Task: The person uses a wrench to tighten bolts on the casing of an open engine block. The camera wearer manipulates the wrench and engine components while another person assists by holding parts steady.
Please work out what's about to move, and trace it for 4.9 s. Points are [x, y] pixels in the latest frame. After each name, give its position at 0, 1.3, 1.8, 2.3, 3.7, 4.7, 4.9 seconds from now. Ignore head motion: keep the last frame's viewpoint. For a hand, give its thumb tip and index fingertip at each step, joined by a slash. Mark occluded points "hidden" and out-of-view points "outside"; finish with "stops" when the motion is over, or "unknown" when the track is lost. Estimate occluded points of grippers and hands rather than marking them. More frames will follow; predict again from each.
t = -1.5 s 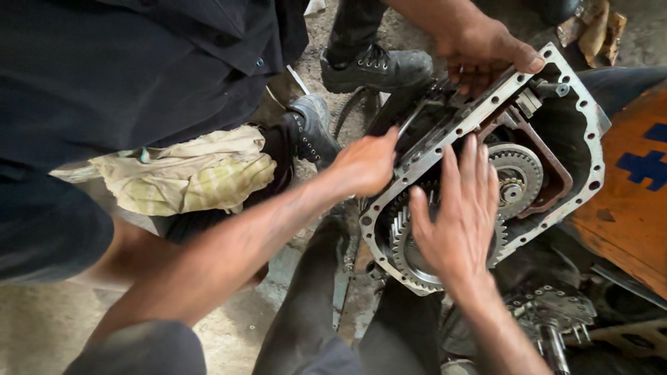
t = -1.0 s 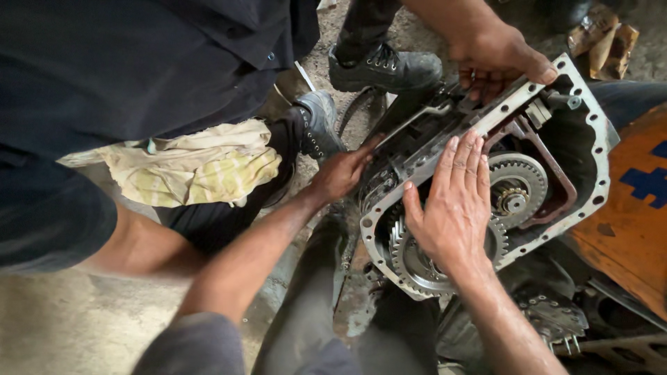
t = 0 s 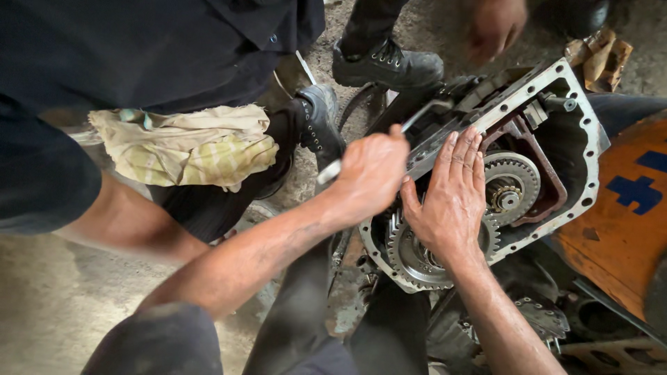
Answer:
silver offset ring wrench: [396, 132] [382, 117] [390, 139] [404, 132] [377, 130] [394, 128] [383, 139]
left hand: [395, 151]/[391, 137] [353, 147]/[364, 125] [378, 149]/[377, 134] [393, 159]/[393, 147] [351, 153]/[361, 130] [387, 165]/[386, 172] [383, 159]/[379, 166]
right hand: [410, 180]/[461, 134] [409, 176]/[460, 130] [411, 176]/[463, 130] [466, 95]/[457, 78] [453, 97]/[444, 94] [451, 99]/[443, 95] [448, 99]/[446, 98]

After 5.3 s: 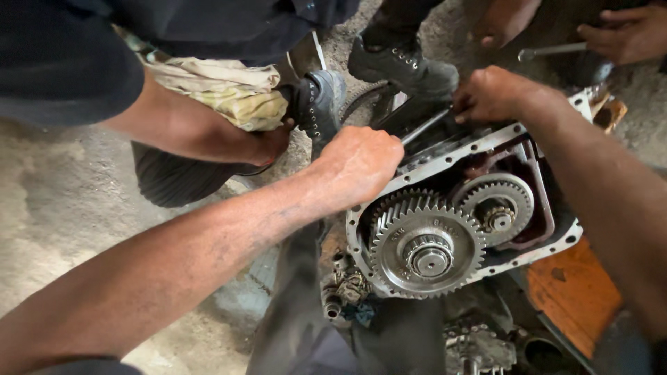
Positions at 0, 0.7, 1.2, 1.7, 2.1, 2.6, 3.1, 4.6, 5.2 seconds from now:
silver offset ring wrench: [402, 142] [398, 142] [395, 141] [392, 146] [390, 144] [390, 130] [409, 103] [369, 133] [380, 121]
left hand: [380, 164]/[378, 164] [366, 162]/[372, 150] [361, 160]/[368, 144] [342, 165]/[368, 140] [353, 159]/[367, 143] [363, 147]/[364, 150] [401, 139]/[395, 141] [345, 143]/[340, 148] [373, 123]/[369, 127]
right hand: [458, 121]/[454, 108] [459, 118]/[457, 109] [460, 117]/[457, 107] [463, 121]/[460, 109] [460, 118]/[458, 109] [464, 104]/[440, 97] [452, 106]/[429, 107] [454, 107]/[433, 112] [457, 107]/[437, 110]

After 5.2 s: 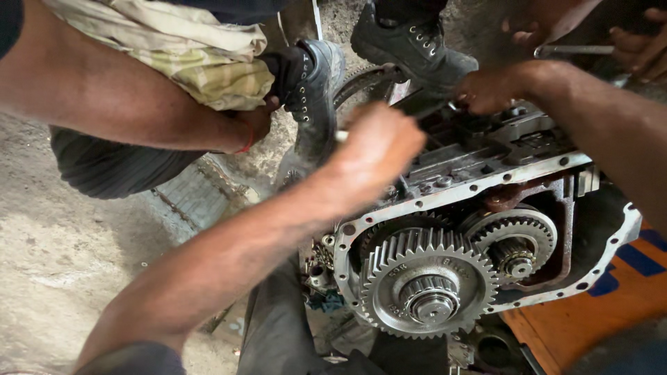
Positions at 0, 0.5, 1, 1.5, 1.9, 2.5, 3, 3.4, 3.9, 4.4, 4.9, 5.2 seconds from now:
silver offset ring wrench: [401, 121] [389, 128] [377, 118] [385, 118] [434, 115] [382, 117] [380, 108] [405, 115] [407, 128] [388, 126] stops
left hand: [391, 122]/[386, 127] [362, 156]/[380, 136] [315, 130]/[348, 115] [349, 138]/[351, 135] [462, 128]/[455, 141] [333, 126]/[357, 111] [335, 121]/[356, 111] [410, 128]/[399, 141] [391, 151]/[384, 161] [352, 136]/[369, 113] [365, 132]/[356, 134] [356, 136]/[363, 118]
right hand: [480, 107]/[455, 104] [474, 109]/[451, 108] [474, 109]/[443, 105] [469, 104]/[446, 103] [469, 109]/[452, 110] [480, 106]/[443, 105] [477, 107]/[439, 101] [472, 111]/[452, 109] [472, 111]/[458, 113] [473, 112]/[445, 106] [470, 108]/[452, 105] [465, 105]/[455, 107]

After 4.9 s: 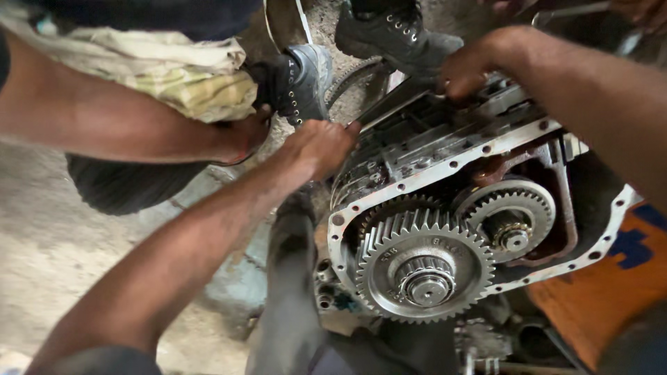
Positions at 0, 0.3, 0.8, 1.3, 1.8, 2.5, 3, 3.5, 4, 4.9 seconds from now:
silver offset ring wrench: [375, 121] [373, 119] [375, 119] [374, 120] [372, 114] [380, 122] [377, 130] [379, 129] [377, 127] [432, 146]
left hand: [352, 130]/[344, 134] [342, 135]/[348, 117] [347, 139]/[336, 132] [346, 137]/[335, 134] [334, 129]/[333, 125] [348, 143]/[344, 146] [343, 149]/[337, 155] [341, 144]/[341, 149] [346, 148]/[344, 151] [404, 183]/[391, 173]
right hand: [459, 93]/[443, 93] [454, 92]/[447, 94] [451, 100]/[456, 106] [450, 102]/[453, 108] [456, 98]/[442, 99] [457, 101]/[450, 105] [455, 99]/[442, 98] [453, 100]/[452, 107] [453, 97]/[447, 99] [627, 295]/outside

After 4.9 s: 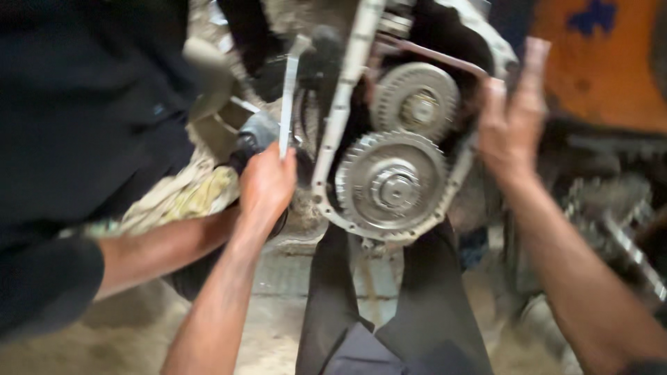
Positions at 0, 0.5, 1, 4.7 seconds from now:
silver offset ring wrench: [287, 112] [310, 162] [408, 196] [383, 312]
left hand: [290, 150]/[286, 151] [346, 220]/[343, 229] [432, 265]/[424, 266] [402, 323]/[405, 320]
right hand: [493, 78]/[535, 29] [469, 109]/[493, 90] [454, 117]/[479, 94] unknown

